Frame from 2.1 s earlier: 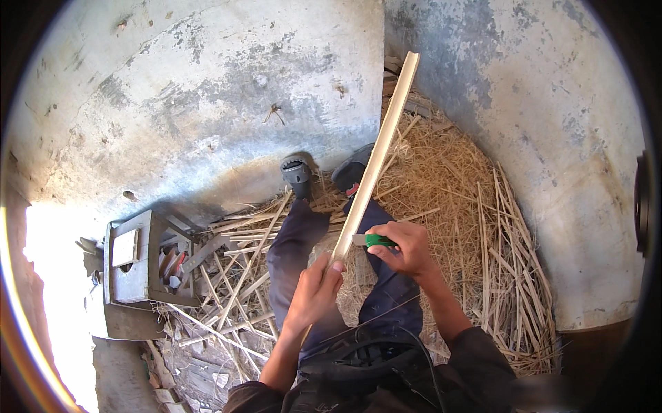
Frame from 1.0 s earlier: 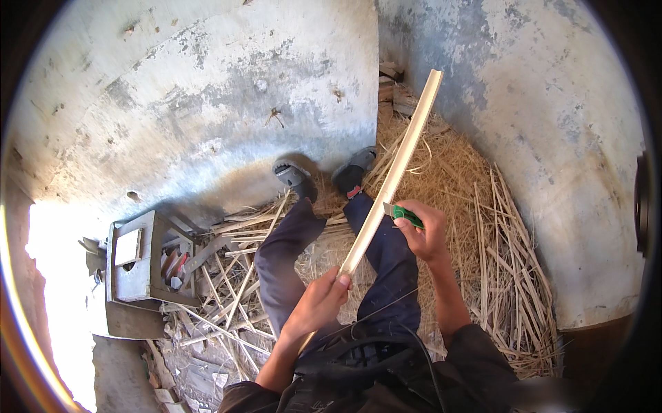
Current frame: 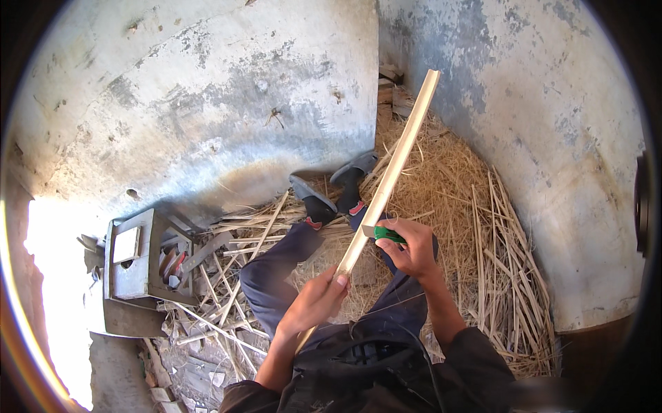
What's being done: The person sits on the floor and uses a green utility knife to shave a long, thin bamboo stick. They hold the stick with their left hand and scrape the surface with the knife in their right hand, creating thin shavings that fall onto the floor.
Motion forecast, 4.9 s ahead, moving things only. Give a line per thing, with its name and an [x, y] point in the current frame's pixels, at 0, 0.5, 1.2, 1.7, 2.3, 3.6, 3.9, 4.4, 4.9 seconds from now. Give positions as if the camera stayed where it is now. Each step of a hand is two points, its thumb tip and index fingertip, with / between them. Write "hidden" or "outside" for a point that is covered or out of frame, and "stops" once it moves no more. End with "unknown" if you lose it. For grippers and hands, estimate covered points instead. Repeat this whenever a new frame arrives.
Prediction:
long bamboo stick: [373, 212] [372, 200] [365, 209] [361, 228] [346, 241] [341, 193] [342, 188] [341, 189] [349, 194]
green utility knife: [386, 233] [382, 226] [398, 198] [416, 163] [442, 146] [356, 224] [351, 233] [349, 233] [380, 183]
left hand: [344, 278]/[347, 289] [344, 263]/[343, 273] [339, 268]/[338, 283] [331, 288]/[328, 307] [315, 300]/[315, 319] [331, 245]/[332, 259] [336, 242]/[341, 245] [335, 249]/[329, 243] [337, 262]/[326, 251]
right hand: [375, 241]/[380, 226] [371, 232]/[377, 218] [388, 200]/[394, 189] [410, 162]/[412, 158] [431, 141]/[436, 144] [349, 234]/[355, 220] [343, 244]/[348, 227] [340, 244]/[349, 226] [376, 188]/[382, 185]

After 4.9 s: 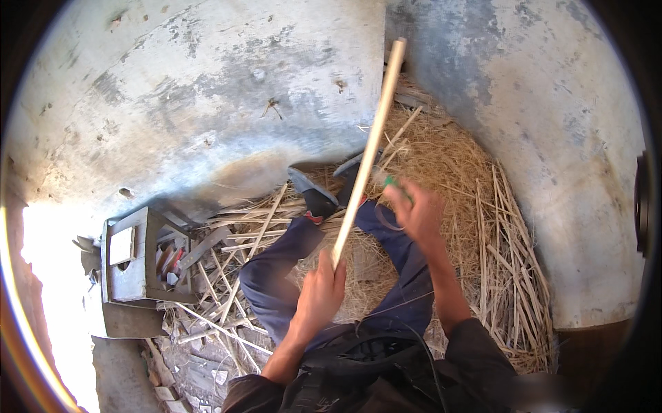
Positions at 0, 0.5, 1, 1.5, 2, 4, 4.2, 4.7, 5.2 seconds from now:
long bamboo stick: [357, 194] [358, 201] [357, 191] [355, 194] [352, 208] [330, 252] [326, 254] [298, 261] [320, 235]
green utility knife: [390, 183] [387, 216] [366, 240] [371, 223] [391, 212] [386, 156] [382, 158] [440, 154] [414, 175]
left hand: [344, 267]/[331, 255] [343, 264]/[334, 263] [343, 260]/[337, 257] [341, 265]/[334, 266] [340, 275]/[330, 274] [318, 311]/[308, 316] [314, 313]/[305, 317] [296, 312]/[289, 319] [311, 285]/[307, 282]
right hand: [387, 188]/[392, 184] [378, 224]/[382, 208] [357, 251]/[365, 232] [364, 227]/[371, 213] [381, 219]/[387, 209] [376, 163]/[383, 156] [373, 162]/[379, 157] [426, 167]/[439, 148] [404, 178]/[409, 170]

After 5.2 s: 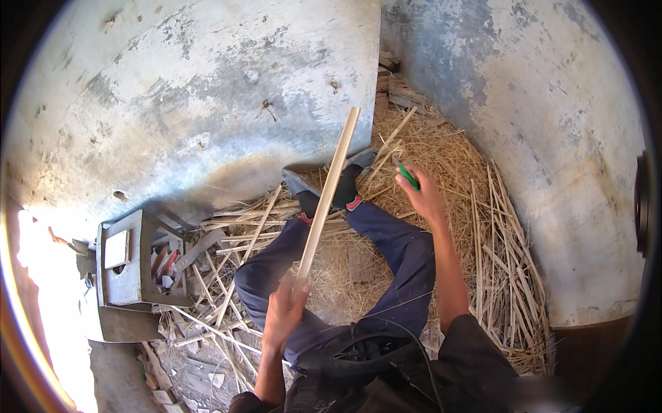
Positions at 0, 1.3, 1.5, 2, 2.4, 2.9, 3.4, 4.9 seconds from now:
long bamboo stick: [313, 237] [358, 222] [359, 219] [350, 202] [353, 209] [363, 227] [367, 238] [357, 246]
green utility knife: [408, 176] [391, 199] [382, 209] [359, 244] [363, 252] [372, 261] [375, 269] [366, 293]
left hand: [306, 288]/[301, 285] [332, 274]/[334, 289] [331, 273]/[335, 288] [328, 260]/[333, 271] [334, 276]/[337, 273] [344, 301]/[346, 288] [348, 306]/[355, 288] [333, 301]/[341, 315]
right hand: [398, 178]/[403, 171] [371, 201]/[364, 195] [370, 218]/[366, 208] [350, 252]/[357, 237] [353, 260]/[361, 245] [363, 269]/[370, 255] [366, 277]/[372, 261] [356, 302]/[366, 285]

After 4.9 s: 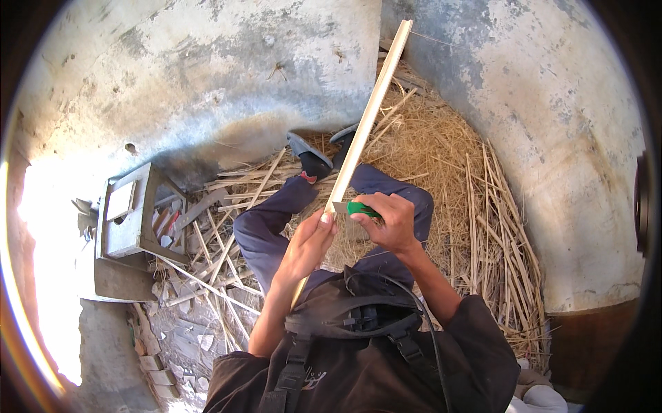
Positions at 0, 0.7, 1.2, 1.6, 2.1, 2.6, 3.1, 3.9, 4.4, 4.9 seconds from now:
long bamboo stick: [352, 160] [365, 192] [361, 175] [356, 183] [345, 194] [341, 211] [333, 214] [326, 209] [334, 212] [315, 237]
green utility knife: [359, 209] [417, 174] [362, 217] [373, 201] [377, 181] [410, 140] [404, 131] [393, 152] [408, 121] [401, 138]
left hand: [328, 211]/[334, 232] [329, 248]/[329, 269] [330, 237]/[328, 250] [327, 244]/[322, 257] [317, 249]/[315, 265] [309, 269]/[307, 289] [306, 267]/[303, 285] [298, 264]/[298, 280] [305, 261]/[300, 271] [295, 268]/[291, 276]
right hand: [350, 215]/[359, 201] [411, 172]/[408, 169] [352, 225]/[359, 209] [363, 206]/[371, 193] [367, 188]/[374, 175] [402, 141]/[406, 139] [397, 129]/[402, 126] [392, 142]/[378, 151] [396, 122]/[399, 112] [397, 143]/[399, 141]

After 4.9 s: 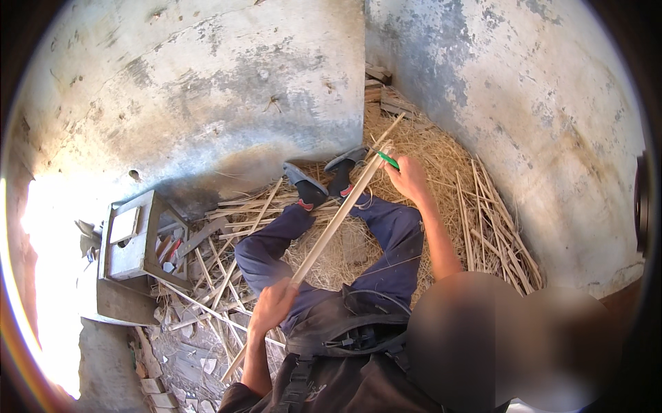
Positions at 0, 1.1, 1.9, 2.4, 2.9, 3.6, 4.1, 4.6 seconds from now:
long bamboo stick: [312, 256] [252, 255] [353, 215] [359, 217] [357, 216] [367, 204] [372, 205] [377, 209]
green utility knife: [388, 160] [483, 169] [404, 202] [409, 212] [409, 213] [408, 240] [369, 263] [368, 270]
left hand: [294, 285]/[291, 294] [239, 289]/[244, 303] [323, 270]/[322, 287] [329, 271]/[331, 287] [326, 273]/[329, 287] [328, 275]/[332, 290] [331, 270]/[336, 282] [334, 279]/[341, 294]
right hand: [384, 165]/[386, 163] [476, 163]/[471, 172] [379, 202]/[376, 189] [385, 210]/[382, 197] [385, 212]/[381, 201] [386, 243]/[379, 227] [361, 271]/[364, 252] [358, 279]/[362, 261]

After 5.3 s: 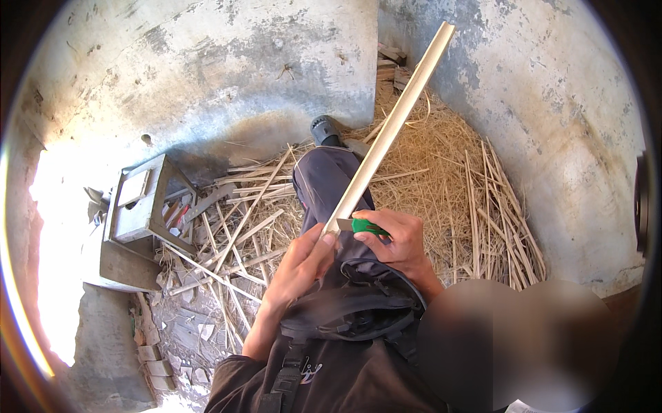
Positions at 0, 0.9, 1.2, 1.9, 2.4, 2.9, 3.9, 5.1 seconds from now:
long bamboo stick: [371, 163] [380, 179] [351, 193] [334, 188] [336, 192] [345, 191] [342, 204] [351, 212]
green utility knife: [364, 226] [395, 190] [385, 172] [376, 210] [357, 229] [358, 232] [388, 156] [411, 80]
left hand: [329, 232]/[337, 248] [345, 219]/[343, 237] [336, 213]/[337, 236] [322, 231]/[327, 250] [346, 260]/[338, 245] [347, 262]/[342, 237] [340, 273]/[329, 259] [344, 269]/[338, 265]
right hand: [354, 235]/[359, 216] [367, 190]/[361, 178] [358, 178]/[350, 176] [352, 215]/[346, 195] [350, 240]/[349, 221] [348, 246]/[349, 219] [379, 161]/[379, 149] [413, 82]/[398, 84]

